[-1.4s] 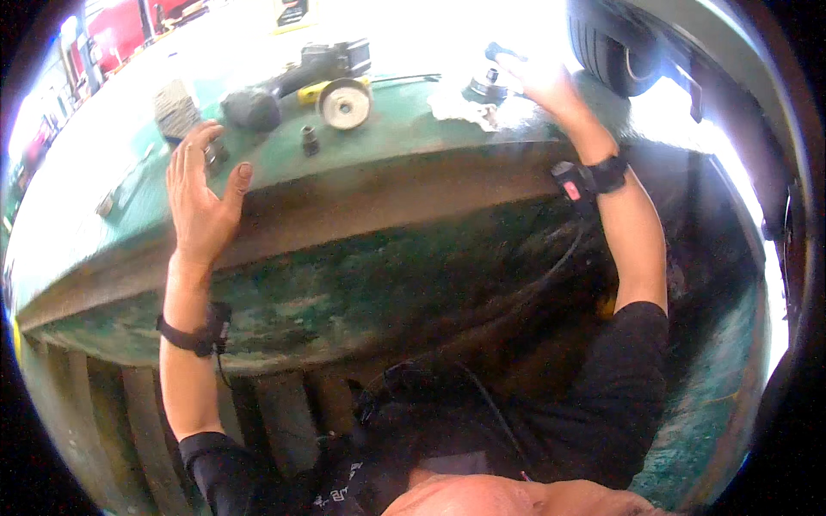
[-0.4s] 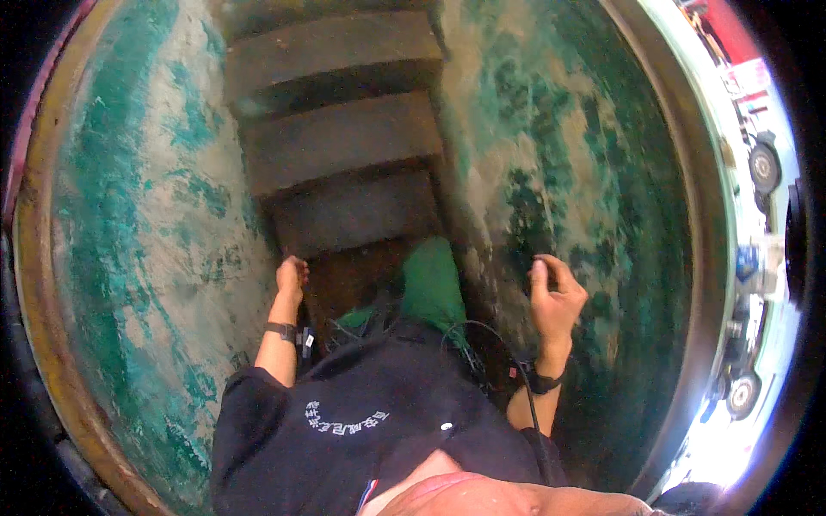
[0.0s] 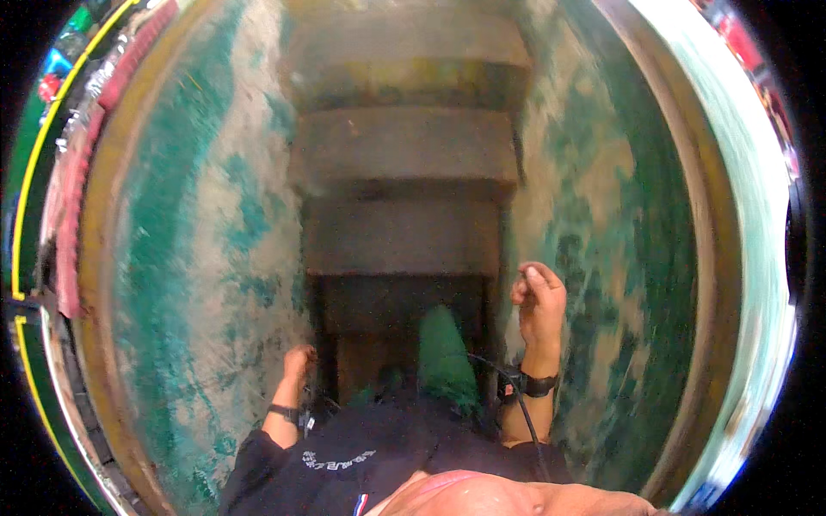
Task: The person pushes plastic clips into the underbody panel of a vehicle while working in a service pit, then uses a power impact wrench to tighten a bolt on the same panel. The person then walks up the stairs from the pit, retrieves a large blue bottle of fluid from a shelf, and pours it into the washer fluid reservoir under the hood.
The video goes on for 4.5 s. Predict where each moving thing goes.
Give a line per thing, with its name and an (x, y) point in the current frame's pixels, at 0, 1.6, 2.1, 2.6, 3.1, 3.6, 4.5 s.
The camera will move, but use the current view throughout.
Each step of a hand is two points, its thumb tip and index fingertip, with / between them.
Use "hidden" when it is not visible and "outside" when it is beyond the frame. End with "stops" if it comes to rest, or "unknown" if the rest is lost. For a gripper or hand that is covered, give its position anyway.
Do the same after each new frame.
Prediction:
left hand: (310, 349)/(313, 346) (152, 182)/(141, 199) outside/(194, 11) outside unknown

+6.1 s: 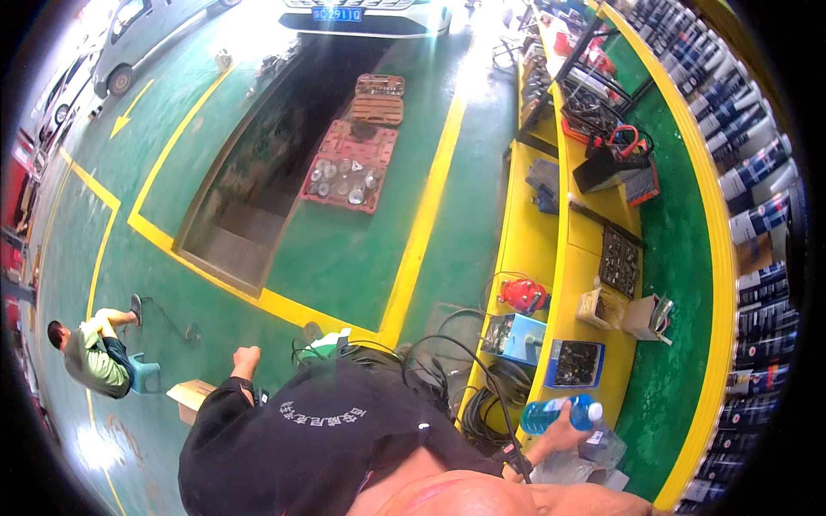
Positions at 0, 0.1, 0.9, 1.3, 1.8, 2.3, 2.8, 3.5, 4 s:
large blue washer fluid bottle: (559, 415) (547, 388) (211, 171) (172, 121) (115, 161) (92, 150) (98, 115) (144, 50) (178, 18)
white bottle cap: (595, 412) (586, 383) hidden hidden (97, 131) (83, 123) (89, 99) (143, 38) (177, 8)
left hand: (253, 348)/(249, 352) (250, 352)/(248, 357) (239, 415)/(237, 416) (212, 398)/(209, 399) (193, 366)/(192, 369) (88, 227)/(89, 230) (96, 119)/(101, 114) (137, 58)/(148, 49) (171, 24)/(179, 18)
right hand: (570, 401)/(595, 417) (558, 379)/(592, 387) (215, 168)/(218, 160) (171, 116)/(158, 132) (115, 129)/(105, 150) (90, 130)/(93, 136) (90, 114)/(101, 102) (136, 53)/(151, 44) (171, 22)/(186, 13)

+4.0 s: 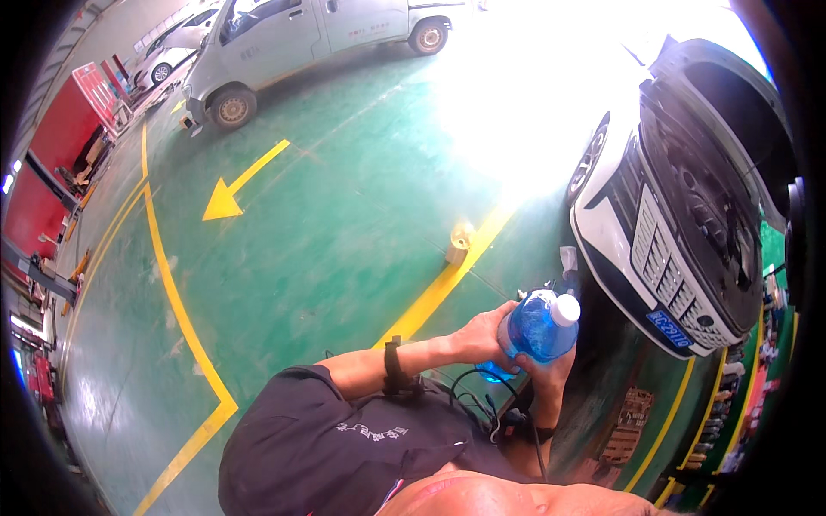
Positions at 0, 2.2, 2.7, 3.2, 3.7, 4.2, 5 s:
large blue washer fluid bottle: (534, 332) (696, 189) stops
white bottle cap: (565, 310) (711, 192) (711, 194) (710, 192) (710, 192) (710, 188) (710, 182)
blue washer reservoir flip cap: hidden (678, 164) (670, 171) (662, 177) (672, 169) stops
left hand: (515, 369)/(527, 310) (669, 163)/(668, 159) (676, 192)/(671, 187) (665, 172)/(664, 173) (673, 172)/(678, 173) (701, 183)/(709, 183) (704, 180)/(710, 183)
right hand: (515, 359)/(559, 309) (697, 185)/(714, 196) (696, 186)/(713, 197) (695, 185)/(713, 193) (694, 186)/(713, 191) (688, 183)/(708, 190) (691, 181)/(709, 199)

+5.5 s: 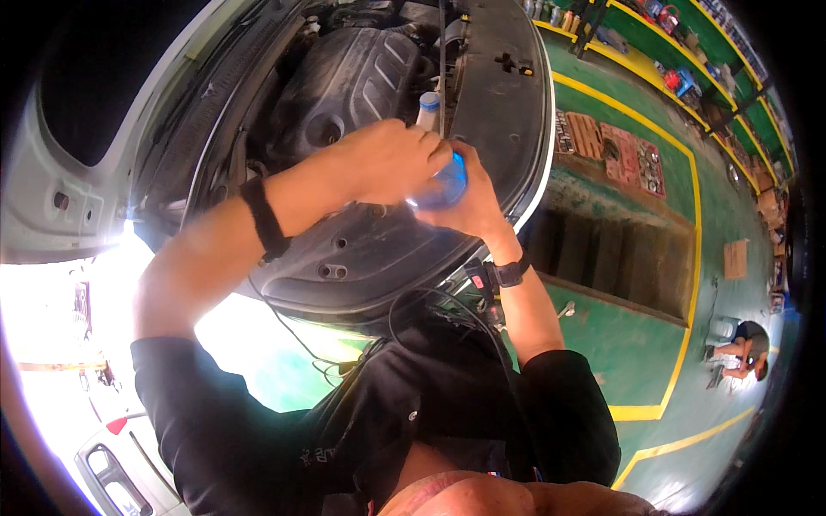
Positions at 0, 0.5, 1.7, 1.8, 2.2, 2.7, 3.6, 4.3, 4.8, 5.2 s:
large blue washer fluid bottle: (439, 183) (442, 179) (432, 182) (432, 184) (431, 186) (434, 185) (450, 181) (434, 184) (400, 186) (384, 189)
white bottle cap: (439, 152) (439, 156) hidden hidden (406, 150) (330, 238) (274, 270) stops
blue washer reservoir flip cap: (336, 195) (336, 195) (336, 195) (336, 195) (336, 195) (336, 195) (336, 195) (324, 206) stops
left hand: (434, 186)/(421, 153) (446, 164)/(424, 144) (434, 160)/(400, 153) (436, 154)/(397, 155) (414, 124)/(400, 148) (334, 241)/(333, 230) (288, 271)/(268, 254) (327, 208)/(321, 197) stops
right hand: (420, 213)/(442, 144) (422, 207)/(451, 141) (412, 214)/(439, 145) (414, 213)/(441, 144) (417, 213)/(445, 143) (423, 214)/(453, 139) (436, 216)/(468, 156) (423, 215)/(450, 152) (403, 219)/(399, 154) (390, 218)/(381, 159)

